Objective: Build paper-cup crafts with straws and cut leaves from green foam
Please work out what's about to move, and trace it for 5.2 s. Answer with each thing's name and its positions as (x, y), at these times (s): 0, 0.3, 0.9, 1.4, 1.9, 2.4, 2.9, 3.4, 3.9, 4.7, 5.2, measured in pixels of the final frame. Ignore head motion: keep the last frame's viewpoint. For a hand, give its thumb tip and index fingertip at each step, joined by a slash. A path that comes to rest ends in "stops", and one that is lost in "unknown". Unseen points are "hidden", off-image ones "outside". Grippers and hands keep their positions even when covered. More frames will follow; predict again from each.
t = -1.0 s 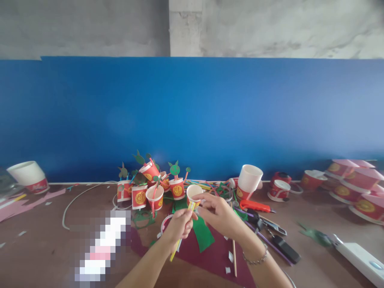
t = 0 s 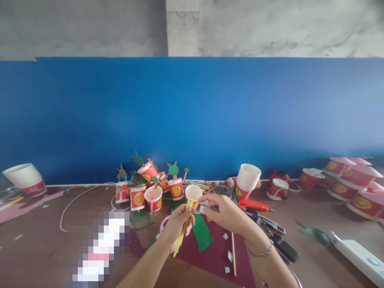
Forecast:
bundle of yellow and white straws: (183, 230) (183, 230) (183, 227) (188, 227) (197, 227) (197, 231) (196, 225) (182, 234) (182, 233) (183, 227) (182, 229)
small clear tape roll: (203, 209) (203, 209) (202, 211) (202, 209) (197, 214) (194, 213) (193, 208) (197, 212) (198, 212) (200, 209) (197, 212)
left hand: (193, 207)/(193, 212) (193, 208)/(191, 213) (191, 206)/(189, 211) (198, 214)/(193, 221) (202, 225)/(193, 223) (204, 230)/(198, 231) (201, 222)/(196, 227) (194, 211)/(192, 213) (192, 207)/(191, 212) (195, 210)/(194, 212) (193, 208)/(191, 211)
right hand: (207, 210)/(198, 204) (206, 210)/(198, 204) (207, 213)/(198, 204) (212, 222)/(196, 211) (212, 219)/(191, 208) (197, 218)/(190, 208) (192, 206)/(190, 198) (198, 219)/(193, 207) (202, 221)/(194, 207) (198, 212)/(194, 202) (202, 219)/(194, 207)

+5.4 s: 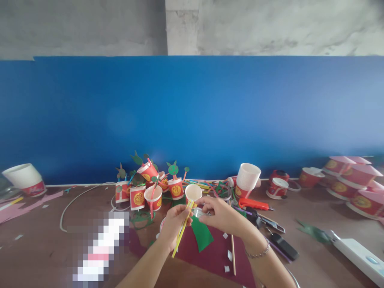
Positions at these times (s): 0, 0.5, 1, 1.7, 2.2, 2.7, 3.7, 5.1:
bundle of yellow and white straws: (182, 230) (182, 232) (185, 231) (190, 218) (187, 204) (185, 209) (181, 220) (187, 219)
small clear tape roll: (197, 212) (198, 213) (203, 226) (204, 223) (191, 210) (188, 210) (199, 210) (194, 212)
left hand: (193, 208)/(191, 212) (193, 208)/(192, 214) (200, 213)/(196, 219) (193, 218)/(196, 206) (187, 209)/(191, 202) unknown
right hand: (203, 218)/(195, 207) (203, 219)/(195, 208) (197, 209)/(201, 214) (196, 202)/(208, 210) (193, 218)/(188, 200) (191, 216)/(183, 200) (203, 215)/(196, 202) (196, 216)/(191, 204)

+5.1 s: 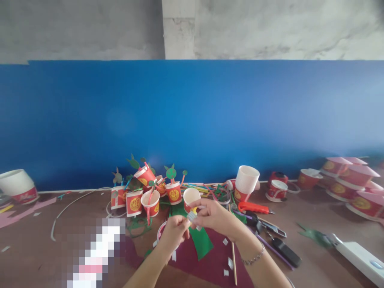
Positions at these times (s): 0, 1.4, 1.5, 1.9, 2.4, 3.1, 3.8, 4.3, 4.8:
bundle of yellow and white straws: (185, 225) (179, 225) (179, 225) (182, 216) (189, 216) (188, 216) (184, 208) (180, 206) (188, 204)
small clear tape roll: (192, 217) (200, 221) (200, 221) (192, 224) (196, 228) (192, 234) (193, 213) stops
left hand: (192, 220)/(189, 231) (186, 211)/(186, 217) (186, 210)/(186, 216) (188, 214)/(187, 221) (195, 217)/(189, 222) (191, 217)/(193, 219) (183, 209)/(187, 209) stops
right hand: (195, 222)/(190, 209) (201, 225)/(195, 215) (202, 223)/(195, 214) (220, 219)/(212, 216) (214, 217)/(204, 209) (200, 218)/(190, 215) (193, 211)/(198, 226) (194, 213)/(198, 227) (195, 214)/(198, 226)

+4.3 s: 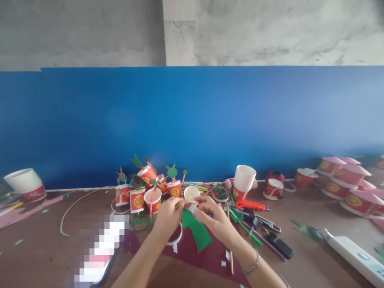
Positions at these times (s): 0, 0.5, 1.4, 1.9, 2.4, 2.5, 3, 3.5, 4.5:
bundle of yellow and white straws: (181, 203) (188, 202) (183, 203) (182, 203) (183, 201) (184, 201) (185, 204) (186, 208) (186, 213)
small clear tape roll: (193, 208) (193, 208) (196, 207) (194, 210) (196, 209) (197, 209) (195, 212) (186, 217) (189, 224)
black-handled scissors: hidden hidden hidden (212, 214) (212, 214) (212, 214) (211, 218) (211, 221) (210, 224)
left hand: (184, 202)/(187, 207) (183, 205)/(187, 207) (189, 199)/(186, 211) (187, 203)/(187, 212) (188, 198)/(187, 208) (188, 200)/(188, 207) (190, 205)/(189, 208) (186, 209)/(186, 213) (189, 213)/(190, 217)
right hand: (194, 208)/(198, 221) (195, 209)/(197, 220) (198, 209)/(199, 216) (195, 214)/(196, 221) (198, 212)/(199, 218) (199, 212)/(200, 217) (205, 215)/(201, 213) (223, 228)/(212, 222) (218, 229)/(209, 230)

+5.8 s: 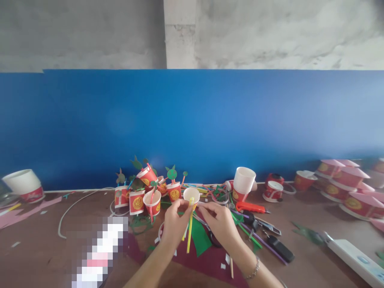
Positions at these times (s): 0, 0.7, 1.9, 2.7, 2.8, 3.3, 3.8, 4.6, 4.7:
bundle of yellow and white straws: (189, 229) (199, 238) (201, 230) (199, 211) (199, 213) (203, 214) (201, 221) (218, 200) (220, 197)
left hand: (193, 207)/(192, 207) (198, 208)/(197, 211) (202, 218)/(203, 216) (194, 213)/(197, 205) (195, 214)/(198, 206) (199, 212)/(201, 207) (200, 216)/(203, 226) (197, 206)/(183, 188) (198, 204)/(186, 190)
right hand: (199, 206)/(194, 207) (193, 214)/(198, 225) (200, 202)/(195, 207) (206, 202)/(202, 204) (206, 202)/(203, 202) (205, 198)/(196, 195) (196, 210)/(203, 223) unknown

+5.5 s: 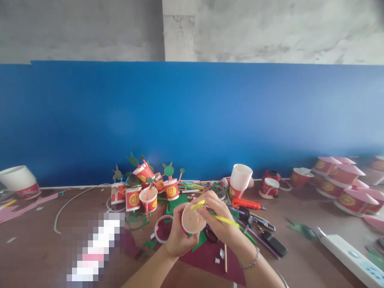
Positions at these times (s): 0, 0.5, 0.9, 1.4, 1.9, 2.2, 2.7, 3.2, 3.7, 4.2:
bundle of yellow and white straws: (208, 210) (206, 211) (206, 210) (206, 214) (207, 206) (209, 206) (209, 202) (213, 212) (211, 212) (210, 215)
red paper cup with gold emblem: (193, 219) (192, 218) (192, 219) (191, 219) (194, 212) (196, 215) (197, 215) (199, 219) (200, 222) (200, 223)
left hand: (196, 230)/(187, 206) (196, 228)/(187, 205) (197, 229)/(187, 206) (198, 228)/(190, 207) (202, 226)/(190, 205) (202, 227)/(193, 207) (202, 228)/(194, 207) (204, 235)/(199, 209) (205, 237)/(202, 209) (204, 236)/(202, 213)
right hand: (199, 207)/(192, 205) (196, 209)/(192, 213) (196, 209)/(191, 213) (196, 211)/(186, 212) (197, 204)/(191, 204) (199, 206)/(197, 210) (197, 202)/(196, 203) (201, 212)/(198, 222) (201, 214)/(199, 226) (202, 215)/(203, 227)

